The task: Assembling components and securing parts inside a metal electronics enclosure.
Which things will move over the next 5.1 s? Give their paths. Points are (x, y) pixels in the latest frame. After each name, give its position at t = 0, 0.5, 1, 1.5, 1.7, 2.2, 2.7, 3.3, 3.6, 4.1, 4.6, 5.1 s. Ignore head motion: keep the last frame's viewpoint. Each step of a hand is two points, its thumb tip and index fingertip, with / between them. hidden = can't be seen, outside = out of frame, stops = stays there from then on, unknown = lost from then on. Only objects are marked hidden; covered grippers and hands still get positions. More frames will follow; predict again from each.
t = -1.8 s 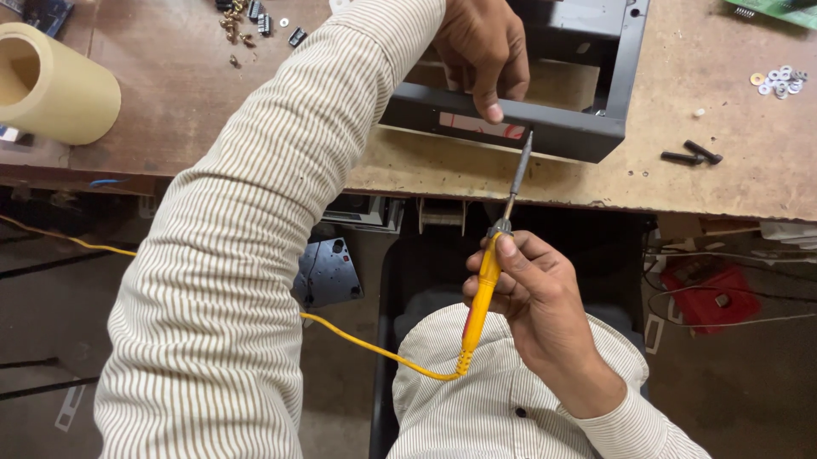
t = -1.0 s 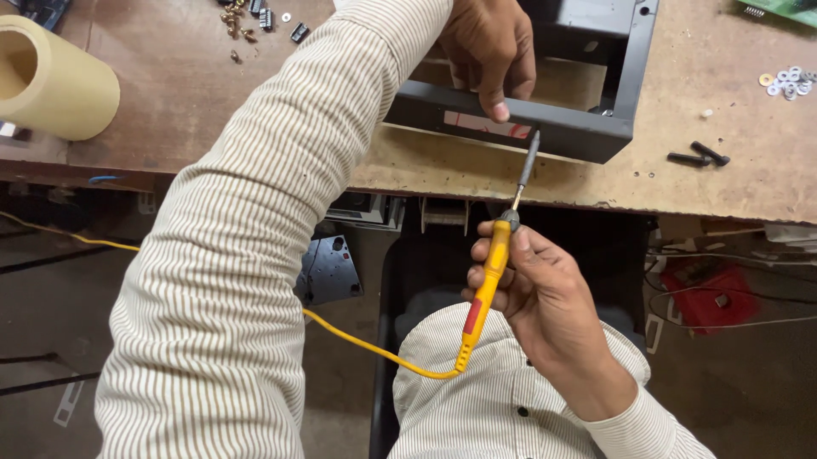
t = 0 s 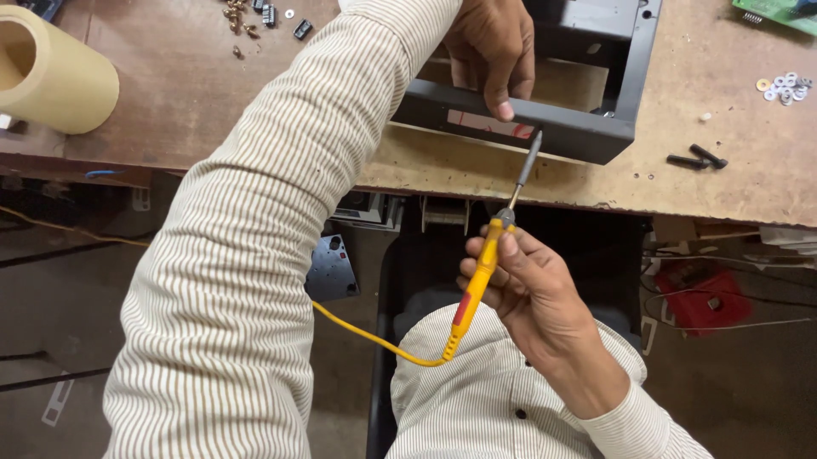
yellow soldering iron: (492, 246) (487, 242) (497, 242) (491, 254) (476, 274) (500, 285) (523, 278) (478, 258) (32, 207) (20, 170) (14, 122) (34, 66)
black metal enclosure: (557, 57) (558, 56) (562, 52) (560, 52) (561, 51) (563, 33) (553, 13) (540, 24) stops
left hand: (507, 117)/(509, 121) (509, 117)/(512, 120) (513, 116)/(514, 119) (513, 114)/(515, 117) (512, 112)/(514, 113) (536, 107)/(561, 88) (565, 104)/(581, 59) (471, 293)/(473, 243) (74, 217)/(41, 200) (49, 179)/(24, 170) (51, 138)/(35, 125) (63, 81)/(51, 58)
right hand: (508, 234)/(488, 232) (500, 233)/(479, 225) (514, 230)/(497, 231) (493, 252)/(488, 252) (477, 274)/(472, 270) (499, 288)/(500, 280) (527, 277)/(525, 272) (494, 270)/(496, 243) (477, 311)/(466, 292) (487, 306)/(477, 292) (489, 305)/(479, 289) (498, 306)/(488, 292)

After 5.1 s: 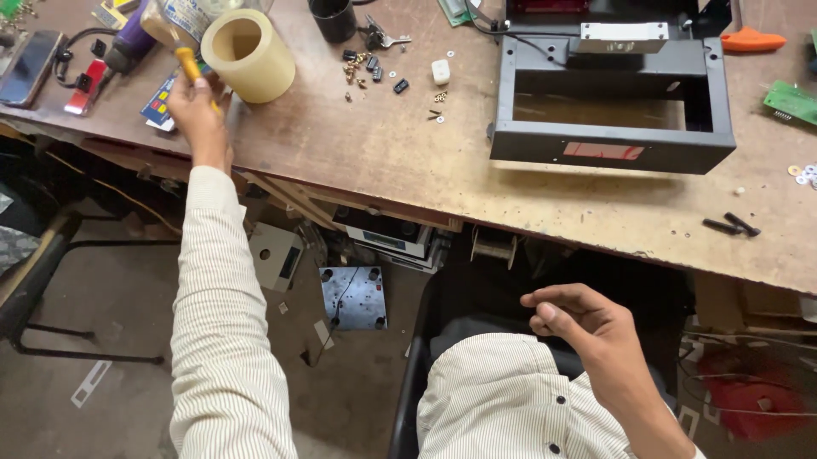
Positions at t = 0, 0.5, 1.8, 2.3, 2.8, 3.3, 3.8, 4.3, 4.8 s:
yellow soldering iron: (186, 61) (214, 110) (222, 90) stops
black metal enclosure: (610, 71) (610, 71) (621, 16) (594, 37) (590, 49) (610, 49) outside (650, 81) (650, 37)
left hand: (200, 77)/(196, 58) (204, 124)/(199, 108) (576, 121)/(587, 72) (652, 132)/(600, 148) (578, 154)/(599, 136) (625, 139)/(629, 133) (510, 39)/(525, 41) outside outside
right hand: (545, 308)/(535, 297) (551, 311)/(540, 298) (727, 127)/(742, 102) (717, 85)/(729, 59) (706, 112)/(745, 75) outside outside (644, 155)/(638, 180) (652, 182)/(644, 184)

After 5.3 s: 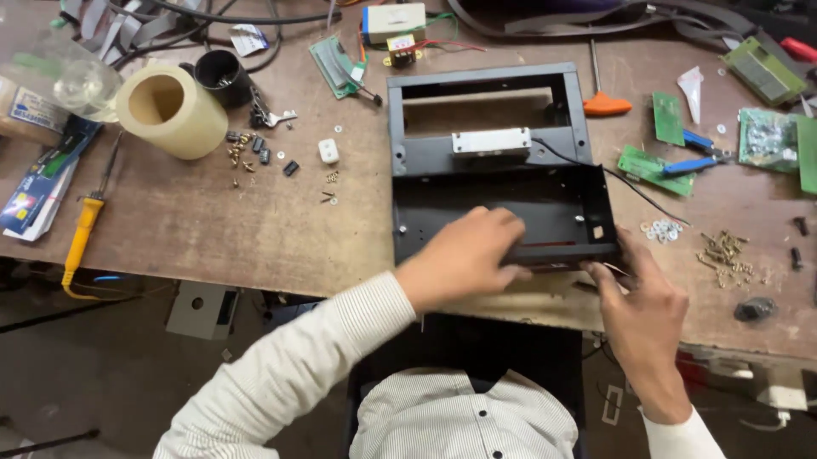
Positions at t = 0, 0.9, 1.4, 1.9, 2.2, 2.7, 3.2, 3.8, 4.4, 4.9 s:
black metal enclosure: (498, 172) (483, 192) (480, 187) (483, 181) (483, 181) (489, 178) (488, 185) stops
red display window plate: (546, 245) (516, 241) (518, 225) (548, 232) (528, 219) (524, 270) (540, 274) (541, 278) (545, 273) (549, 274)
left hand: (511, 263)/(507, 241) (498, 234)/(504, 227) (496, 214)/(501, 211) (527, 241)/(534, 230) (495, 226)/(509, 221) (517, 249)/(531, 245) (534, 277)/(540, 256) (532, 282)/(540, 263) (538, 279)/(543, 254) (541, 283)/(545, 253)
right hand: (597, 264)/(618, 224) (588, 292)/(606, 257) (586, 288)/(606, 255) (555, 252)/(575, 212) (601, 233)/(603, 219) (572, 293)/(604, 245) (582, 286)/(596, 251) (720, 263)/(724, 259) (721, 270)/(729, 257) (710, 231)/(724, 232)

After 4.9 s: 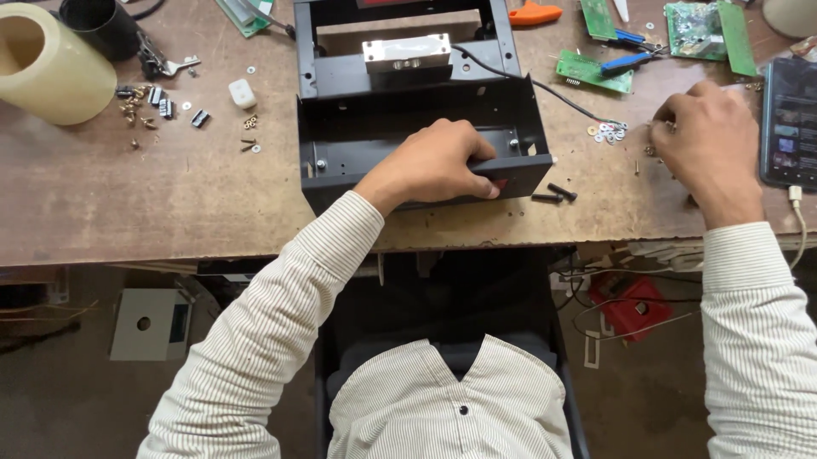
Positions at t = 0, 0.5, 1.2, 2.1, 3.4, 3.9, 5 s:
small brass screw: hidden (530, 185) (511, 188) hidden hidden hidden hidden
left hand: (491, 195)/(492, 166) (485, 187)/(492, 159) (488, 203)/(491, 180) (515, 186)/(492, 170) (510, 183)/(486, 175) stops
right hand: (657, 126)/(670, 125) (536, 197)/(539, 181) (515, 180)/(541, 181) (680, 167)/(694, 166) (515, 158)/(514, 157) (515, 159)/(521, 157) (520, 154)/(536, 159)

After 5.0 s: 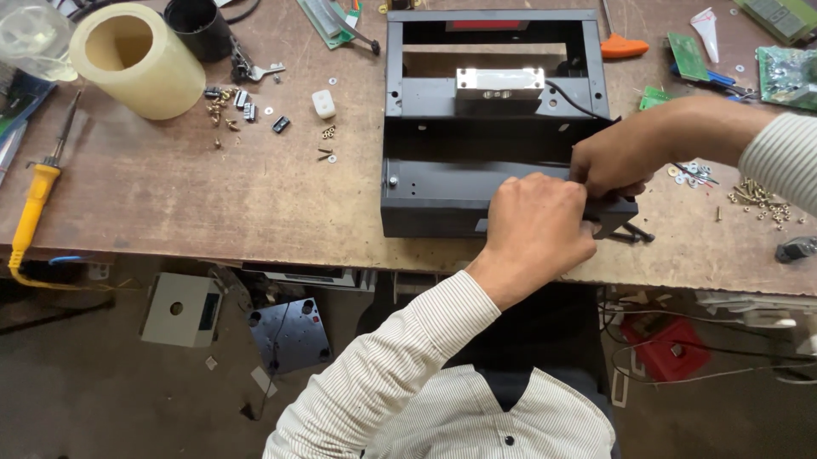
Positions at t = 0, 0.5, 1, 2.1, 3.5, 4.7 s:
right hand: (591, 197)/(608, 204) (588, 205)/(606, 208) (589, 194)/(591, 162) (601, 213)/(601, 167) (597, 222)/(586, 160) (593, 218)/(575, 212)

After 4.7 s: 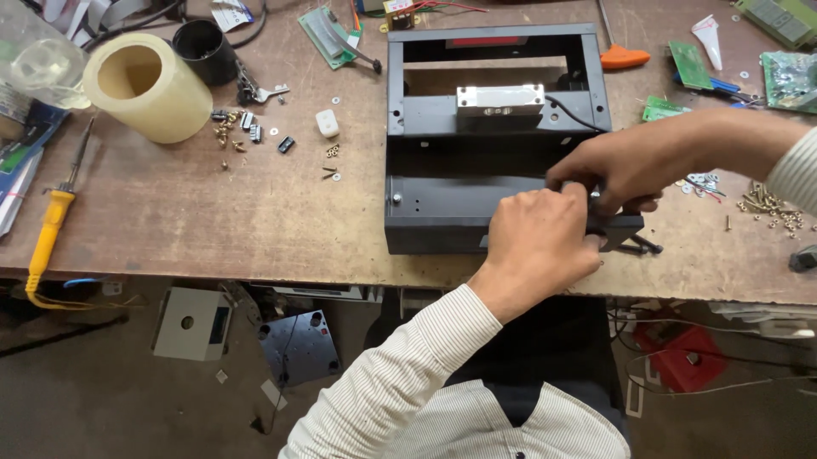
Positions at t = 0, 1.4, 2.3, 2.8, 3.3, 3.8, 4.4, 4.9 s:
small brass screw: (728, 223) (728, 223) (728, 223) (728, 223) (728, 243) (555, 258) (537, 243) (528, 241)
left hand: (592, 242)/(565, 219) (592, 239)/(567, 217) (594, 239)/(568, 217) (594, 236)/(569, 215) (516, 225)/(530, 202) (487, 235)/(504, 198) (488, 236)/(507, 197) (488, 236)/(510, 195)
right hand: (597, 219)/(579, 213) (598, 211)/(561, 192) (605, 209)/(601, 209) (609, 173)/(597, 157) (725, 246)/(745, 251) (558, 260)/(562, 247) (536, 239)/(542, 230) (530, 243)/(535, 232)

